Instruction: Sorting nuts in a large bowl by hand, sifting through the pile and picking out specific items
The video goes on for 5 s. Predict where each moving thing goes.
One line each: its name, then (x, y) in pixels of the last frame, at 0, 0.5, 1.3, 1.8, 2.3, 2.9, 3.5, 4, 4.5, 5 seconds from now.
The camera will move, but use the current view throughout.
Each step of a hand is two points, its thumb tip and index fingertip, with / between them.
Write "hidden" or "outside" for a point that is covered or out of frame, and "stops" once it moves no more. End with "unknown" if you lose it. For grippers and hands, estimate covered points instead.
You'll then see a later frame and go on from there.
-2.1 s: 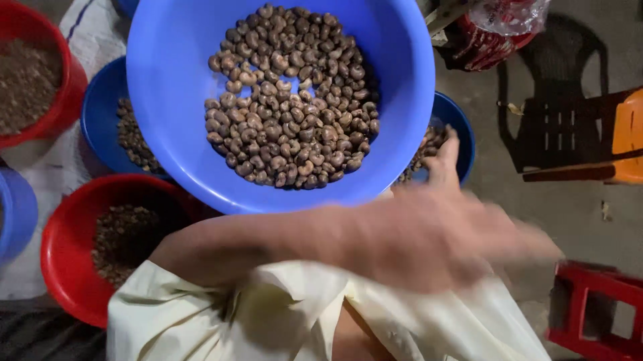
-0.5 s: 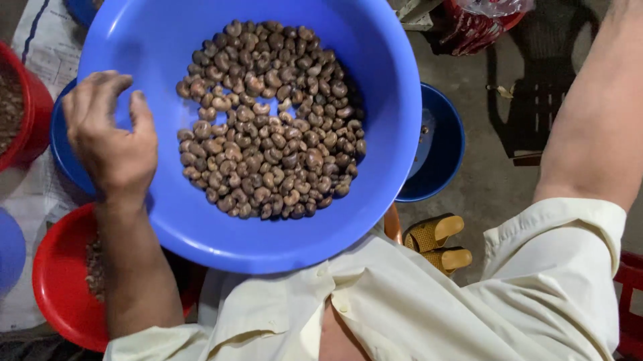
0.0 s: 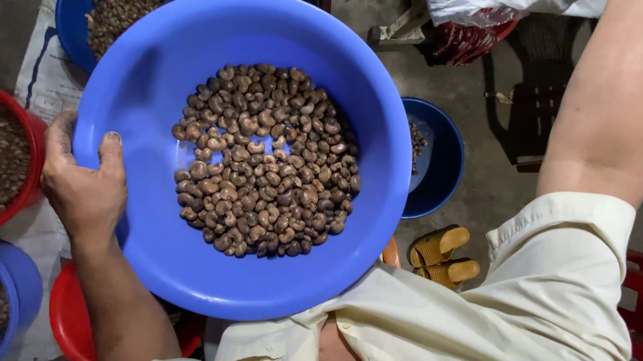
handful of brown cashew nuts: hidden hidden hidden hidden hidden hidden hidden (290, 123) (281, 123) (272, 123)
left hand: (108, 138)/(79, 113) (109, 138)/(74, 112) (112, 137)/(74, 113) (115, 137)/(78, 112) (186, 140)/(175, 110) (250, 152)/(243, 137) (201, 135)/(196, 121) (229, 145)/(223, 145) (242, 136)/(231, 138) (216, 135)/(221, 137)

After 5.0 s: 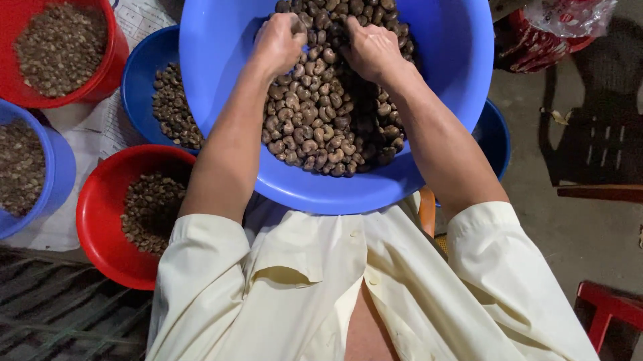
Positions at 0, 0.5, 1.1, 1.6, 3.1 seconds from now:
handful of brown cashew nuts: (367, 22) (358, 21) (368, 18) (377, 16) outside
left hand: (302, 41)/(306, 43) (308, 64)/(313, 59) outside/(300, 3) (336, 70)/(327, 64) (364, 42)/(367, 16)
right hand: (340, 47)/(351, 25) outside/(352, 7) (327, 48)/(336, 28) outside outside

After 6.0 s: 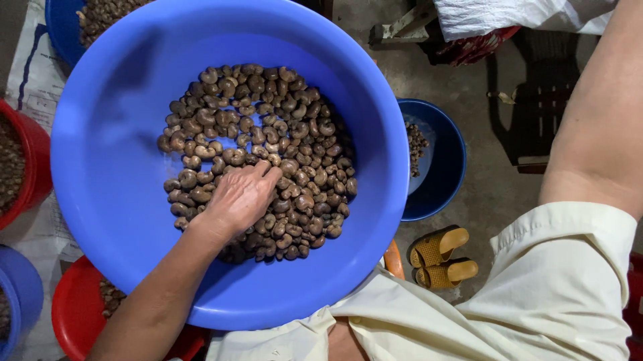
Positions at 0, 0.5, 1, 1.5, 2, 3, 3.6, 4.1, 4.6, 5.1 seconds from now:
handful of brown cashew nuts: hidden hidden hidden hidden hidden hidden hidden (198, 188) (162, 181) (175, 176)
left hand: (270, 190)/(270, 185) (280, 193)/(274, 187) (292, 194)/(295, 178) (284, 199)/(288, 183) (197, 160)/(211, 155) (211, 183)/(221, 168) (230, 188)/(231, 170) (198, 180)/(206, 168) (157, 157)/(157, 154) (172, 154)/(169, 152)

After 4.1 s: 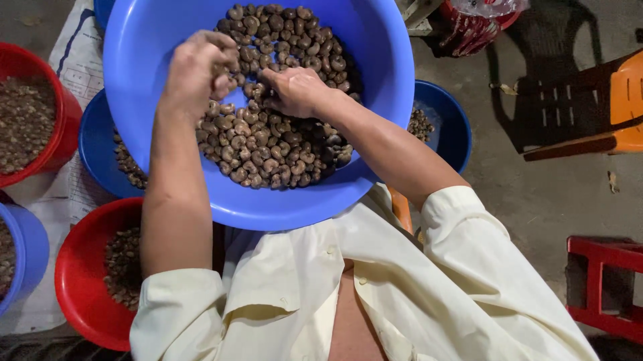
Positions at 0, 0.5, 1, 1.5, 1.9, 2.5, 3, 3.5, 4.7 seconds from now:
handful of brown cashew nuts: (223, 68) (194, 53) (203, 63) (216, 71) hidden hidden hidden (211, 63) (307, 32)
left hand: (224, 60)/(231, 49) (192, 26)/(193, 25) (203, 40)/(201, 37) (218, 52)/(221, 50) (245, 94)/(245, 95) (253, 111)/(241, 105) (250, 69)/(247, 76) (208, 24)/(217, 46) (257, 19)/(261, 13)
right hand: (267, 103)/(267, 80) (266, 110)/(268, 84) (265, 93)/(259, 78) (258, 123)/(247, 91) (265, 114)/(253, 87) (270, 126)/(265, 88) (256, 58)/(260, 72) (273, 98)/(265, 80) outside/(302, 5)

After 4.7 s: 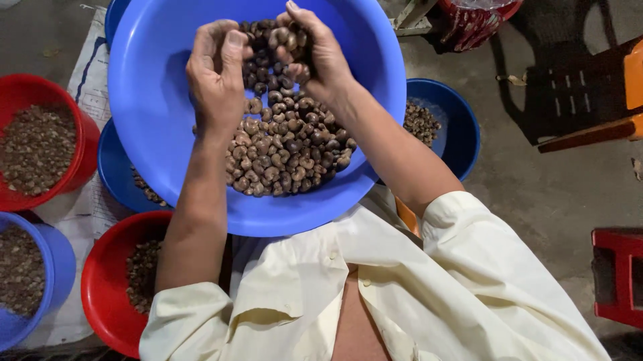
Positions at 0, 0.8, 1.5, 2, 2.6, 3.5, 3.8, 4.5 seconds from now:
handful of brown cashew nuts: (290, 45) (446, 97) hidden hidden hidden hidden hidden hidden
left hand: (237, 39)/(241, 33) (252, 138)/(251, 125) (237, 152)/(235, 145) (241, 160)/(235, 148) (181, 139)/(174, 130) (169, 156)/(143, 137) (170, 161)/(151, 144) (149, 145)/(144, 132)
right hand: (289, 4)/(283, 21) (455, 70)/(452, 75) (434, 112)/(449, 116) (411, 51)/(417, 26) (384, 68)/(399, 37) (375, 72)/(391, 43) (368, 73)/(387, 41) (365, 70)/(382, 35)

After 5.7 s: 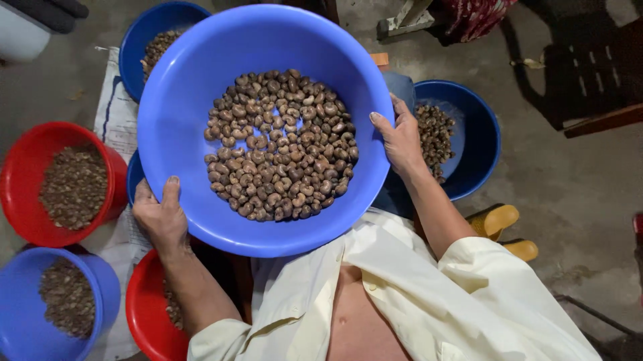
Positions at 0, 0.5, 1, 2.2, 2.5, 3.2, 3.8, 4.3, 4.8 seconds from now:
large periwinkle basin of cashews: (265, 130) (280, 107) (280, 100) (273, 84) stops
handful of brown cashew nuts: hidden hidden hidden hidden hidden (286, 111) hidden hidden (275, 96)
left hand: (174, 173)/(161, 175) (179, 128)/(163, 122) (187, 111)/(174, 110) (261, 140)/(261, 126) (258, 136)/(260, 124) (265, 120)/(263, 128) (272, 139)/(265, 135) (269, 127)/(259, 134) (270, 83)/(269, 76)
right hand: (373, 112)/(384, 93) (389, 115)/(399, 99) (376, 106)/(390, 90) (287, 126)/(285, 125) (287, 128)/(284, 125) (273, 93)/(275, 102) (287, 141)/(283, 127) (280, 130)/(286, 129) (281, 74)/(271, 94)

